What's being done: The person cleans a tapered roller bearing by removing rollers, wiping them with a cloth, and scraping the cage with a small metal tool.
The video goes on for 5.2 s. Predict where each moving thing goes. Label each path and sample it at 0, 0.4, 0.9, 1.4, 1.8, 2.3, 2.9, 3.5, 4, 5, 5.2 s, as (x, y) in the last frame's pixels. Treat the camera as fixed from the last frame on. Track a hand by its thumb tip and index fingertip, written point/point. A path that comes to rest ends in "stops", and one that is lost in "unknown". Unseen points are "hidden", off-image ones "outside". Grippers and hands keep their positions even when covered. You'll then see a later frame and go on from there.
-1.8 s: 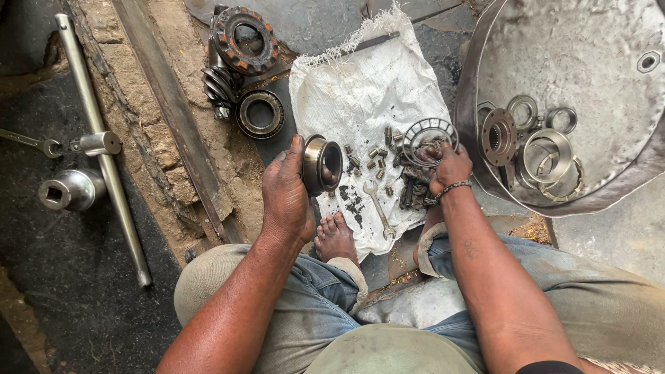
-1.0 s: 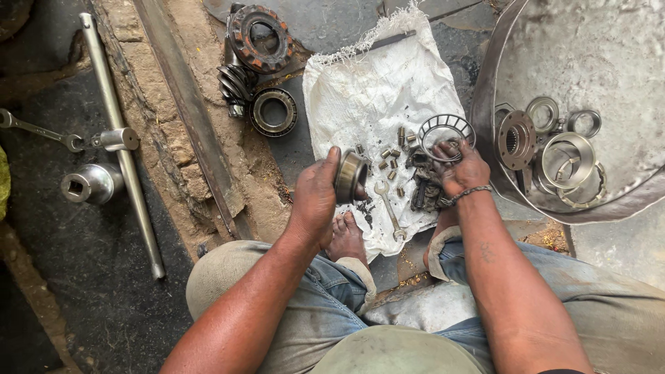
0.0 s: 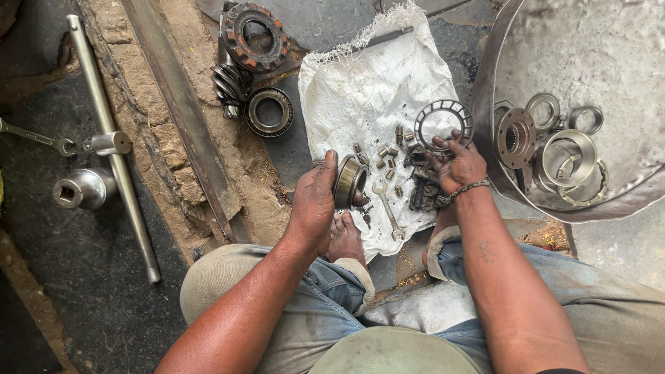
steel bearing inner race: (350, 183) (347, 176) (341, 178) (331, 171) (312, 167) (306, 162) (307, 161) (306, 161) (309, 161) (302, 159) (303, 158)
slotted bearing cage: (444, 127) (426, 120) (437, 126) (430, 124) stops
greasy grey rag: (426, 187) (422, 185) (427, 186) (420, 173) (428, 146) stops
left hand: (329, 154)/(352, 176) (315, 148)/(346, 169) (325, 152)/(341, 165) (340, 165)/(339, 167) (320, 163)/(321, 164) (310, 160)/(318, 164) (312, 160)/(318, 164) (310, 163)/(315, 164) (315, 163)/(319, 165) (295, 160)/(306, 160) (297, 159)/(309, 160)
right hand: (452, 141)/(453, 132) (436, 138)/(430, 123) (448, 134)/(441, 131) (434, 151)/(443, 151) (367, 154)/(365, 143) (303, 128)/(298, 107) (295, 141)/(290, 110) (284, 155)/(285, 144) (306, 163)/(295, 135) (368, 163)/(367, 153) (402, 160)/(400, 149)

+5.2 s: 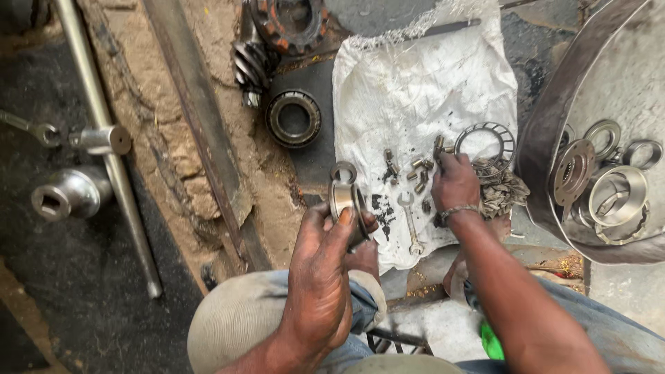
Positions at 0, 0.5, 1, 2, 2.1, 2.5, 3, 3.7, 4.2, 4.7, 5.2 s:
steel bearing inner race: (346, 206) (348, 205) (350, 205) (376, 219) (376, 219) (376, 221) (368, 222) (352, 215) (353, 211) (350, 208) (356, 204)
small steel roller: hidden (436, 140) (437, 146) (409, 154) (406, 154) (395, 157) hidden hidden (315, 126) (341, 146) (367, 155)
left hand: (342, 212)/(352, 203) (342, 207)/(353, 201) (343, 206)/(354, 200) (400, 231)/(385, 213) (399, 229)/(384, 211) (397, 231)/(384, 217) (386, 231)/(380, 218) (362, 228)/(360, 214) (361, 225)/(358, 211) (359, 222)/(354, 208) (357, 214)/(356, 204)
right hand: (438, 172)/(438, 159) (454, 151)/(446, 144) (449, 149)/(435, 139) (417, 142)/(416, 150) (415, 142)/(414, 152) (412, 129)/(389, 154) (362, 156)/(354, 132) (314, 135)/(311, 94) (317, 121)/(320, 105) (325, 144)/(332, 142) (365, 159)/(363, 148)

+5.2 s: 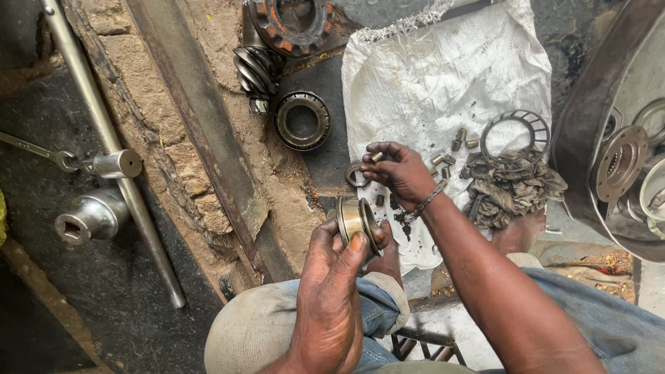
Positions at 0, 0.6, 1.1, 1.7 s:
steel bearing inner race: (356, 222) (362, 219) (367, 217) (377, 222)
left hand: (355, 235)/(359, 219) (364, 230)/(369, 214) (371, 226)/(374, 213) (382, 229)/(381, 216)
right hand: (375, 162)/(372, 150) (400, 155)/(387, 159) (412, 151)/(409, 155) (480, 171)/(500, 155)

